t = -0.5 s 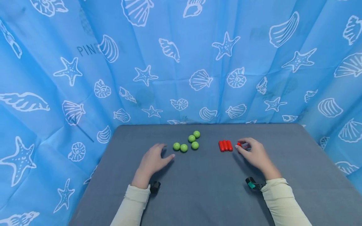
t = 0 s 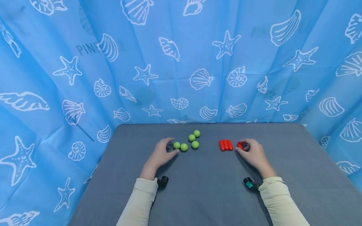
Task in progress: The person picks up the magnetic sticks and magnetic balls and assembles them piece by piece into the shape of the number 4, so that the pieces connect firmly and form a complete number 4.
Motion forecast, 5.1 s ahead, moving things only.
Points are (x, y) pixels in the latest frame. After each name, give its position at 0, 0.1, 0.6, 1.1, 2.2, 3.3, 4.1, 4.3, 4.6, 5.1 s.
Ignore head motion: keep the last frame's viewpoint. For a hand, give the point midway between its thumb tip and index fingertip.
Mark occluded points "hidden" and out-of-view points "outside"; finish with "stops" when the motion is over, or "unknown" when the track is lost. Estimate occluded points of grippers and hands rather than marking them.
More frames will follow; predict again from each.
green magnetic ball: (176, 146) (176, 146) (176, 145) (174, 149) (190, 167) (191, 169) (189, 169) stops
red magnetic stick: (240, 146) (240, 146) (240, 146) (240, 146) (204, 163) (201, 170) (199, 169) stops
left hand: (180, 144) (181, 144) (182, 145) (180, 149) (195, 167) (195, 170) stops
right hand: (242, 145) (242, 145) (243, 146) (244, 146) (207, 163) (203, 170) (201, 170) (202, 168) (204, 163) (204, 146)

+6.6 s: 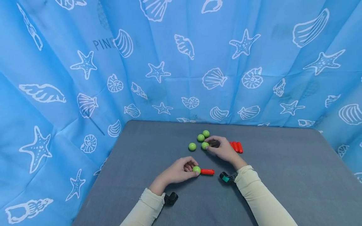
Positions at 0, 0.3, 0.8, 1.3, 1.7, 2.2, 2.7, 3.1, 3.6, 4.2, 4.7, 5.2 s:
red magnetic stick: (208, 172) (207, 172) (207, 172) (208, 171) (207, 170) (207, 169) (208, 172) (207, 171) (204, 172) (199, 175) stops
green magnetic ball: (205, 146) (208, 149) (217, 160) (222, 167) (220, 169) (220, 170) (219, 172) (218, 172) (215, 177) (207, 185) stops
left hand: (202, 170) (202, 170) (202, 171) (202, 171) (202, 170) (202, 170) (202, 171) (202, 170) (199, 165) stops
right hand: (209, 145) (213, 148) (221, 158) (226, 167) (224, 168) (223, 168) (222, 169) (222, 169) (218, 174) (209, 183) (208, 183) (231, 156)

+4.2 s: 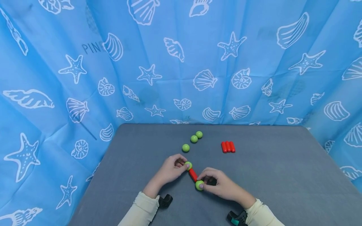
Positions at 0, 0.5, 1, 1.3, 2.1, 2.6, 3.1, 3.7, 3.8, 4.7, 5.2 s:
green magnetic ball: (188, 165) (189, 166) (190, 166) (192, 165) (195, 164) stops
red magnetic stick: (232, 147) (232, 147) (232, 147) (232, 147) (232, 145) (234, 146) (236, 145) (215, 155) (211, 162) (211, 180) (211, 182)
left hand: (193, 164) (194, 166) (194, 165) (196, 165) (200, 163) stops
right hand: (202, 183) (202, 183) (223, 156) (236, 144) (237, 147) (238, 148) (241, 146) (221, 157) (218, 163) (217, 179) (216, 180)

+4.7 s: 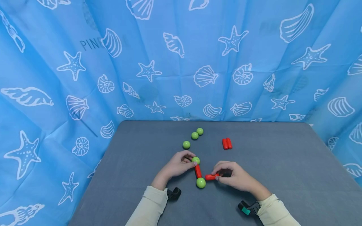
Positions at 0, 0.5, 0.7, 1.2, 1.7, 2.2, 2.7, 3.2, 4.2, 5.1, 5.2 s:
left hand: (200, 160) (200, 160) (200, 160) (198, 158) (198, 165) (201, 170) stops
right hand: (218, 176) (217, 177) (216, 178) (216, 176) (216, 175) (217, 174) (216, 174) (215, 177) (214, 175) (215, 147) (214, 144)

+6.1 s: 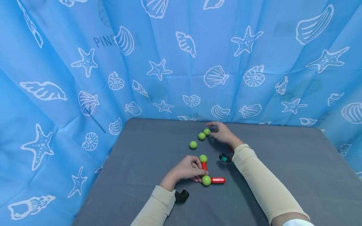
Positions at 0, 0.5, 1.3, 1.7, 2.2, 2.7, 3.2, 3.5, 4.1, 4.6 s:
green magnetic ball: (207, 132) (208, 132) (215, 140) (224, 158) (228, 169) (230, 175) (229, 179) stops
right hand: (211, 129) (210, 131) (219, 140) (228, 158) (232, 168) (233, 175) (234, 179) stops

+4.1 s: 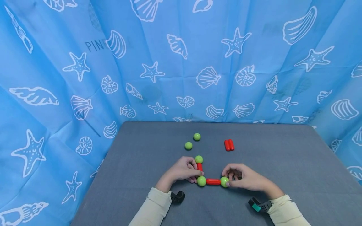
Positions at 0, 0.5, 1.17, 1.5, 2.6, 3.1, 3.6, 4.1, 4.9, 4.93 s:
red magnetic stick: (231, 145) (231, 145) (231, 145) (231, 145) (231, 145) (231, 144) (232, 145) (234, 144) (226, 155) (226, 156)
right hand: (228, 179) (228, 177) (227, 177) (228, 174) (237, 140) (235, 143) (236, 145) (238, 142) (229, 153) (229, 153)

